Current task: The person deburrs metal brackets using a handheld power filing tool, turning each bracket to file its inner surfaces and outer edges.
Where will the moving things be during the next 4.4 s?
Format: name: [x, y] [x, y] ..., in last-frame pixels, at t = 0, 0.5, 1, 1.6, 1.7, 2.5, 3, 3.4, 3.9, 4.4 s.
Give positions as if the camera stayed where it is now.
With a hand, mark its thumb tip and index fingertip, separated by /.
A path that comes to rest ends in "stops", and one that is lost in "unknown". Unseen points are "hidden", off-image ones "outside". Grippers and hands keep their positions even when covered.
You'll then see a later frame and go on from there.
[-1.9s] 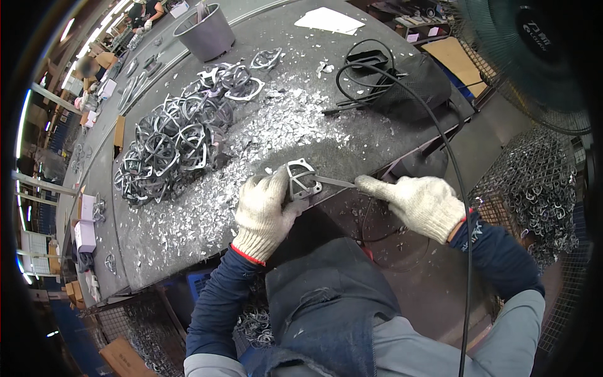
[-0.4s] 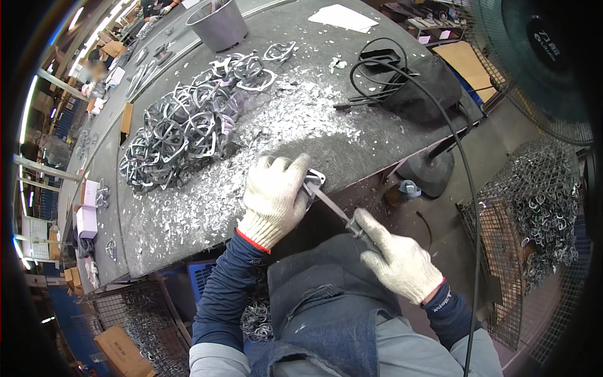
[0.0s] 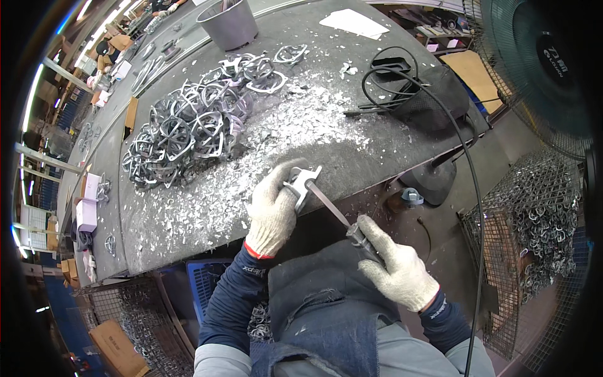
handheld power file: [366, 244] [365, 217] [356, 229] [348, 233] [351, 233] [363, 246] [344, 255] [362, 221] [371, 235] [365, 216]
metal bracket: [302, 187] [306, 187] [302, 195] [287, 195] [287, 196] [282, 197] [289, 194] [295, 200] [303, 206] [308, 222]
left hand: [295, 185]/[302, 163] [299, 183]/[308, 168] [297, 192]/[305, 170] [285, 187]/[285, 167] [283, 189]/[282, 167] [283, 197]/[293, 185] [297, 196]/[303, 185] [297, 202]/[303, 186] [282, 188]/[297, 191] [295, 209]/[310, 197]
right hand: [361, 268]/[360, 216] [364, 240]/[361, 197] [353, 250]/[354, 196] [347, 256]/[346, 209] [350, 255]/[348, 210] [364, 264]/[350, 214] [346, 272]/[332, 233] [362, 239]/[358, 198] [383, 246]/[352, 224] [373, 230]/[345, 201]

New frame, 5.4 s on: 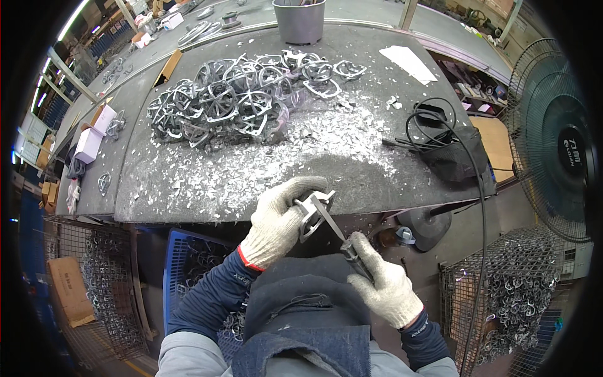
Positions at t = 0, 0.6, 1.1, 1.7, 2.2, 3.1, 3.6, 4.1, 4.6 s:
handheld power file: [357, 261] [353, 276] [351, 256] [329, 275] [353, 266] [392, 248] [377, 256] stops
metal bracket: [314, 212] [311, 207] [269, 236] [179, 289] hidden hidden hidden hidden hidden
metal bracket: [322, 89] [322, 89] [322, 89] [322, 89] [325, 89] [341, 183] stops
left hand: [316, 199]/[322, 187] [309, 203]/[320, 181] [254, 237]/[271, 206] [161, 291]/[161, 289] [310, 111]/[317, 93] [328, 204]/[343, 160] [328, 205]/[343, 164] stops
right hand: [352, 281]/[356, 235] [355, 295]/[343, 248] [345, 276]/[351, 228] [326, 295]/[323, 247] [343, 287]/[347, 256] [392, 264]/[394, 226] [377, 265]/[372, 237] [376, 271]/[371, 239] [377, 274]/[373, 244]

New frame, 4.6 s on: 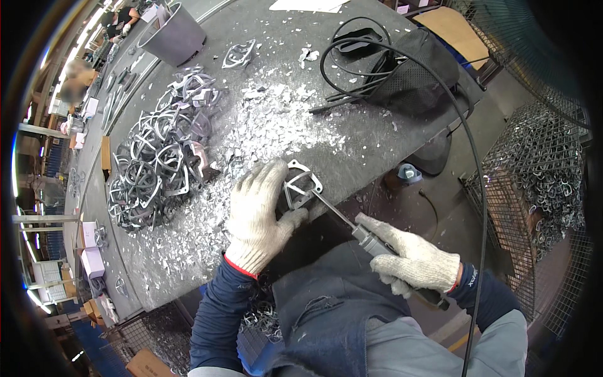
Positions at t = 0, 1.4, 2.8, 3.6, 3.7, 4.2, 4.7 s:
handheld power file: [375, 246] [392, 215] [376, 249] [380, 203] [383, 183] [384, 177] [388, 194]
metal bracket: [300, 183] [303, 184] [304, 185] [297, 199] stops
left hand: [293, 216]/[282, 165] [299, 214]/[292, 166] [304, 213]/[303, 180] [290, 207]/[297, 166] [291, 199]/[295, 163] [292, 197]/[296, 166] [292, 191]/[297, 164]
right hand: [377, 265]/[365, 224] [402, 236]/[375, 193] [382, 273]/[361, 224] [396, 210]/[349, 193] [393, 192]/[343, 180] [391, 188]/[342, 174] [393, 215]/[359, 201]

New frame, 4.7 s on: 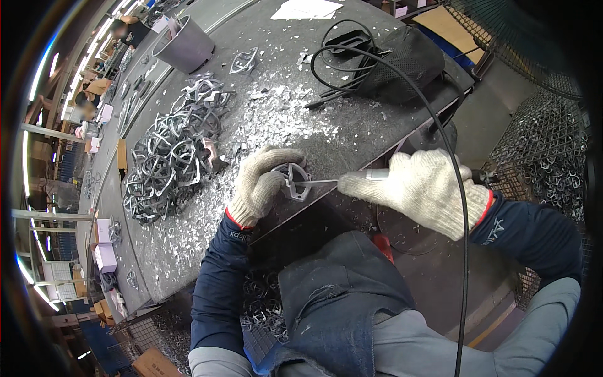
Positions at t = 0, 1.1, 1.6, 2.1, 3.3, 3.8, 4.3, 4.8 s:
handheld power file: [376, 176] [364, 238] [373, 209] [360, 176] [373, 236] [375, 240] [373, 245] [375, 226]
metal bracket: [293, 181] [301, 195] [295, 192] [297, 192] [302, 192] [299, 189] stops
left hand: [286, 175]/[295, 155] [288, 210]/[304, 173] [294, 214]/[280, 171] [296, 222]/[291, 178] [300, 219]/[301, 179] [296, 218]/[296, 183] [294, 222]/[297, 185] [295, 220]/[290, 180]
right hand: [383, 196]/[349, 184] [371, 259]/[348, 215] [389, 223]/[359, 192] [380, 179]/[339, 169] [383, 248]/[362, 204] [380, 259]/[359, 222] [380, 262]/[358, 226] [386, 236]/[358, 212]

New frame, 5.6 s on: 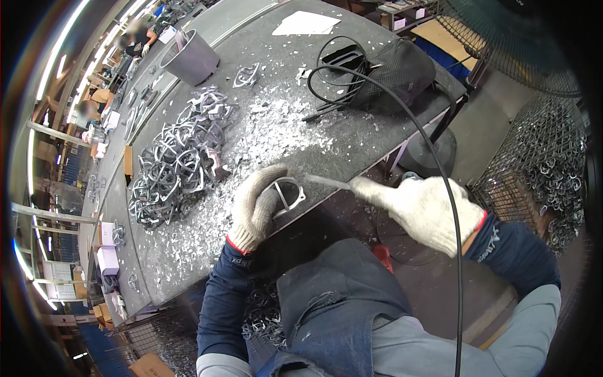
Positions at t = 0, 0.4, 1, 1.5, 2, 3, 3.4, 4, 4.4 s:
handheld power file: [379, 193] [354, 174] [345, 160] [353, 161] [352, 171] [359, 219] [358, 190] [364, 243] [356, 248]
left hand: [277, 197]/[283, 174] [279, 187]/[292, 174] [277, 186]/[294, 174] [278, 186]/[294, 176] [279, 186]/[297, 177] [280, 212]/[281, 175] [278, 209]/[285, 180] [294, 227]/[292, 188] [294, 223]/[294, 186]
right hand: [398, 205]/[361, 185] [359, 183]/[321, 178] [357, 166]/[316, 168] [364, 172]/[328, 170] [364, 182]/[327, 173] [376, 235]/[342, 204] [377, 201]/[339, 181] [369, 261]/[350, 220] [355, 271]/[340, 228]

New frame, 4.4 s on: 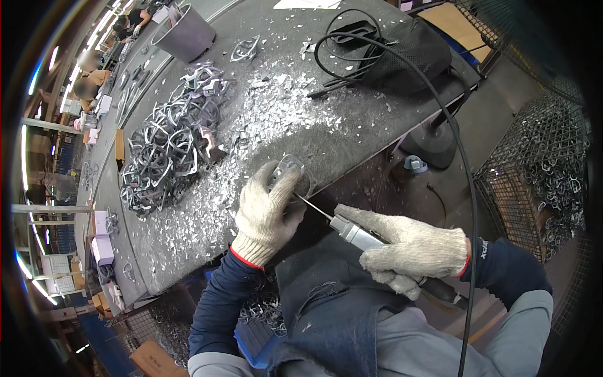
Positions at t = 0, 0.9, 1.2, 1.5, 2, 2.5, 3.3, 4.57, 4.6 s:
handheld power file: [365, 238] [377, 185] [367, 160] [378, 169] [374, 186] [377, 188] [376, 198] [386, 189] [388, 192]
metal bracket: [292, 178] [297, 180] [296, 183] [292, 185] [291, 189] [293, 188] [293, 184] [308, 179] [308, 178]
left hand: [295, 208]/[296, 168] [294, 201]/[293, 153] [288, 209]/[299, 155] [284, 209]/[299, 157] [283, 211]/[304, 163] [282, 209]/[305, 164] [276, 204]/[303, 156] [294, 204]/[303, 161] [294, 204]/[303, 160]
right hand: [365, 265]/[346, 215] [393, 189]/[352, 170] [374, 170]/[332, 165] [389, 176]/[349, 167] [394, 194]/[352, 175] [390, 203]/[352, 170] [387, 218]/[360, 178] [403, 206]/[369, 178] [404, 208]/[370, 177]

